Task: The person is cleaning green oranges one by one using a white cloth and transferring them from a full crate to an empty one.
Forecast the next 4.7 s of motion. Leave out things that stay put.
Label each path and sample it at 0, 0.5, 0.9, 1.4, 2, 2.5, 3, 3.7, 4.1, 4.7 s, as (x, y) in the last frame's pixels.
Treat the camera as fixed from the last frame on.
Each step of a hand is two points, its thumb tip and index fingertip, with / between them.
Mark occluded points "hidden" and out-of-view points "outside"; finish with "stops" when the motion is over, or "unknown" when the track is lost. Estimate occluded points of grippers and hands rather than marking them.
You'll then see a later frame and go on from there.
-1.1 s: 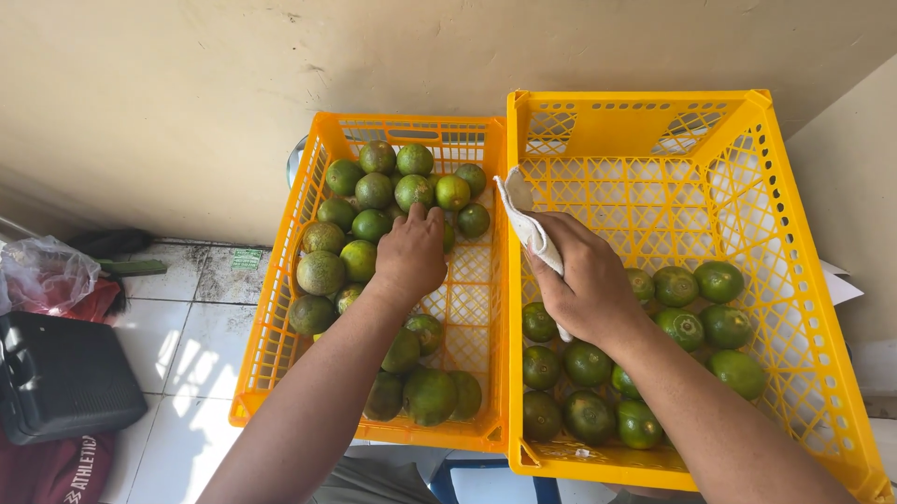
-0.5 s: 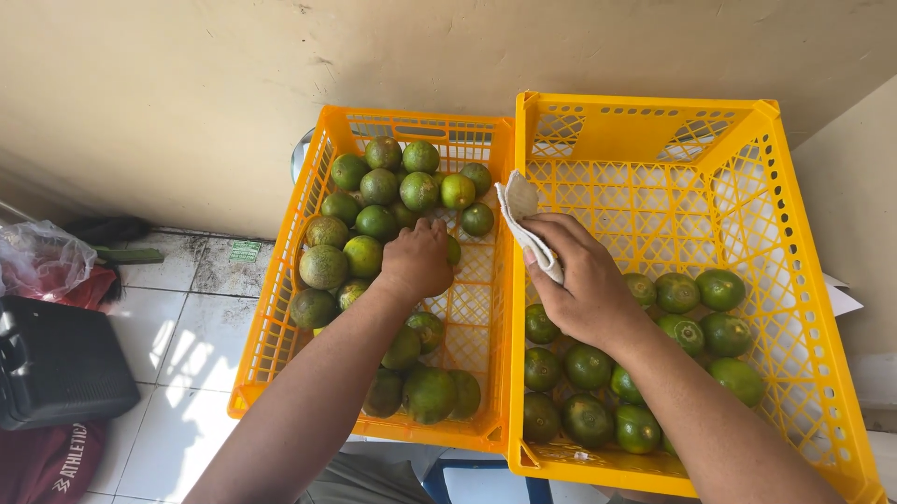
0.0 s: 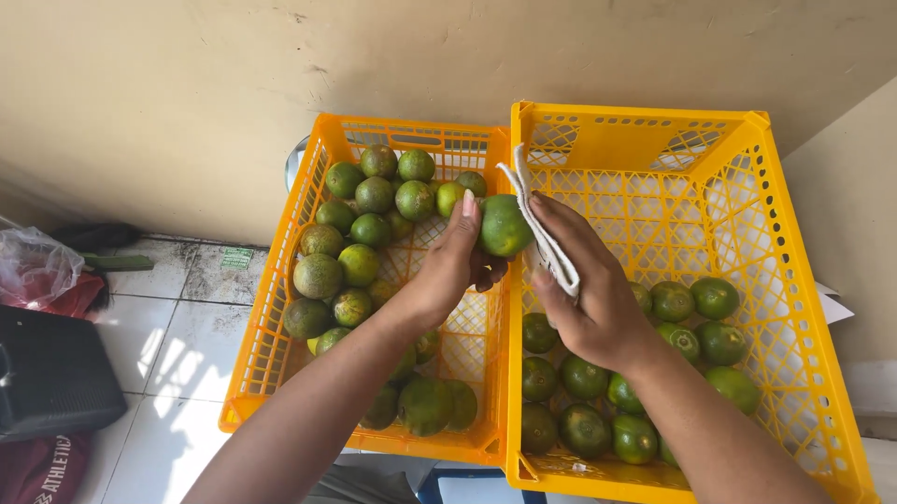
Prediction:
white cloth: (544, 235) (539, 278) (532, 271) (532, 269) (533, 270) (534, 268) (533, 271) (539, 280) stops
green orange: (503, 225) (518, 247) (509, 236) (515, 238) (517, 237) (515, 240) (517, 235) (527, 240) (522, 228) (521, 230)
left hand: (463, 201)/(502, 210) (484, 226)/(516, 232) (490, 237)/(499, 222) (482, 234)/(513, 208) (509, 252)/(508, 208) (502, 242)/(518, 216) (490, 226)/(514, 212) (515, 251)/(521, 210) (510, 242)/(510, 193) (516, 246)/(515, 189)
right hand: (539, 268)/(526, 202) (543, 265)/(532, 202) (531, 270)/(527, 203) (531, 267)/(531, 196) (531, 266)/(530, 197) (524, 269)/(517, 212) (534, 261)/(542, 208) (559, 244)/(542, 204) (543, 252)/(549, 202) (552, 253)/(554, 207)

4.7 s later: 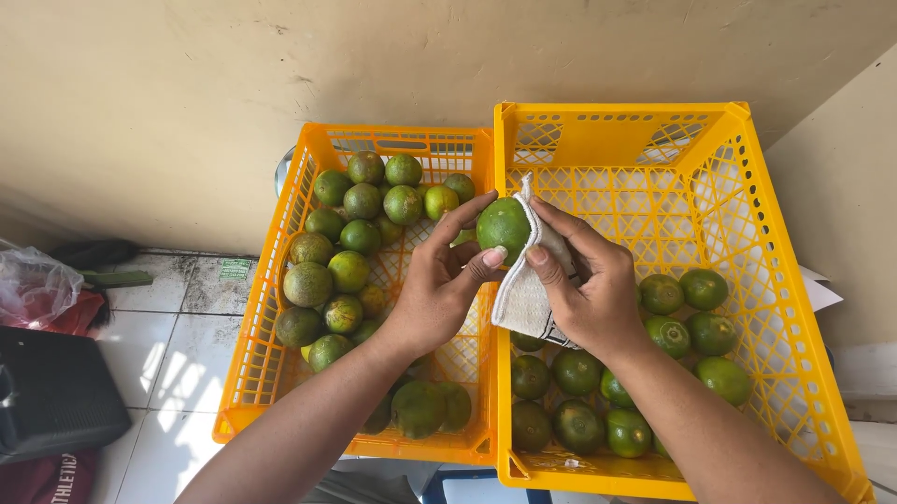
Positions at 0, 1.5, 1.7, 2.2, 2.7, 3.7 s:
left hand: (498, 246)/(495, 189) (499, 260)/(478, 191) (475, 230)/(490, 193) (503, 255)/(484, 200) (499, 258)/(506, 199) (478, 238)/(488, 208)
right hand: (535, 252)/(535, 206) (546, 243)/(523, 196) (524, 265)/(532, 201) (552, 244)/(530, 200) (536, 252)/(527, 200) (520, 267)/(519, 206)

